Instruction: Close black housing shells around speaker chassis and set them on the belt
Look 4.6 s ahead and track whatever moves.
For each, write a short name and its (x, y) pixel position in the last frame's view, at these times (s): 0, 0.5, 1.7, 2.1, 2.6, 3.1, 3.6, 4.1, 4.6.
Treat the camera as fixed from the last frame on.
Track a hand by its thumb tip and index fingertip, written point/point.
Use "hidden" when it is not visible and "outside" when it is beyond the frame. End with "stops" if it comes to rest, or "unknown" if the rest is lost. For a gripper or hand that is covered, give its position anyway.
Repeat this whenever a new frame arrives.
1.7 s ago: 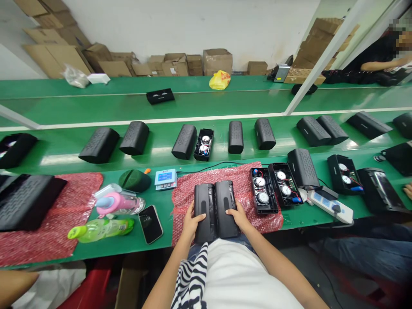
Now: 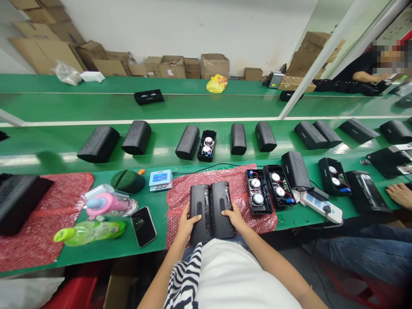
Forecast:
left hand: (200, 215)/(191, 201) (200, 215)/(191, 200) (199, 215)/(190, 201) (199, 215)/(190, 200) (204, 216)/(189, 200) (204, 215)/(190, 200) (208, 221)/(204, 205) (215, 226)/(222, 211) (214, 227)/(221, 214)

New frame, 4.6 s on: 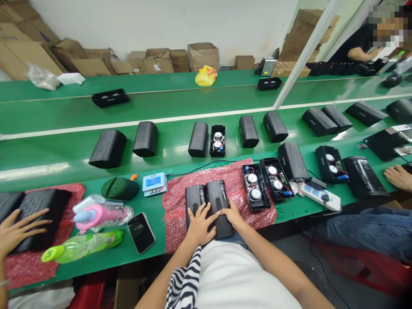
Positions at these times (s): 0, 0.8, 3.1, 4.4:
open speaker chassis with two drivers: (218, 141) (218, 141) (278, 156) (282, 176)
left hand: (212, 227)/(219, 213) (212, 226)/(218, 214) (206, 220)/(215, 210) (205, 216)/(185, 201)
right hand: (221, 210)/(221, 198) (222, 210)/(224, 196) (276, 181)/(277, 178) (215, 216)/(222, 197)

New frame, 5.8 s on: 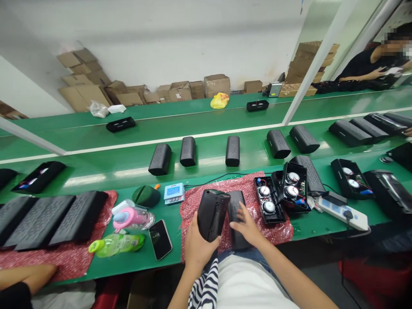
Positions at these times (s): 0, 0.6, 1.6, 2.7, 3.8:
black speaker housing: (212, 215) (219, 232) (209, 236) (212, 238) (211, 239)
left hand: (217, 235)/(196, 212) (221, 235)/(209, 208) (212, 249)/(201, 217) (214, 248)/(202, 217) (216, 242)/(207, 219)
right hand: (231, 224)/(238, 204) (223, 228)/(223, 208) (209, 249)/(220, 207) stops

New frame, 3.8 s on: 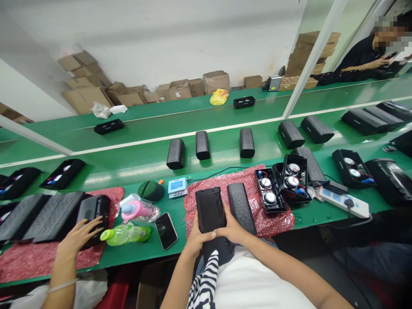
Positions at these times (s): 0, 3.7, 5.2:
black speaker housing: (213, 222) (241, 139) (241, 139)
black speaker housing: (241, 209) (241, 209) (229, 216)
left hand: (219, 228)/(209, 208) (202, 206)/(200, 201) unknown
right hand: (213, 234)/(220, 198) (247, 198)/(246, 195) (230, 210)/(228, 201)

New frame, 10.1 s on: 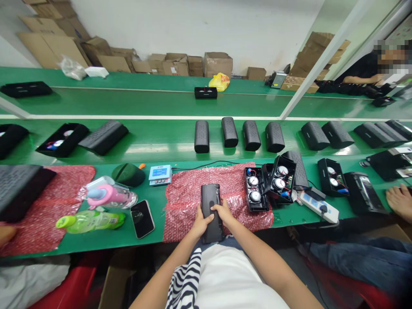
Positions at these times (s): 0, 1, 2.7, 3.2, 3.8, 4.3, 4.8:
black speaker housing: (212, 213) (228, 209) (191, 137) stops
open speaker chassis with two drivers: (282, 179) (282, 179) (282, 179) (260, 178) (190, 206) (189, 209) (181, 210)
open speaker chassis with two drivers: (255, 189) (255, 189) (255, 189) (255, 189) (254, 185) (231, 195) (195, 203)
left hand: (213, 214)/(204, 202) (194, 209)/(195, 207) unknown
right hand: (213, 207)/(218, 196) (235, 204)/(228, 204) (234, 151)/(243, 144) (254, 177)/(275, 163) (243, 186)/(260, 176) (226, 196)/(243, 181) (171, 218)/(167, 199)

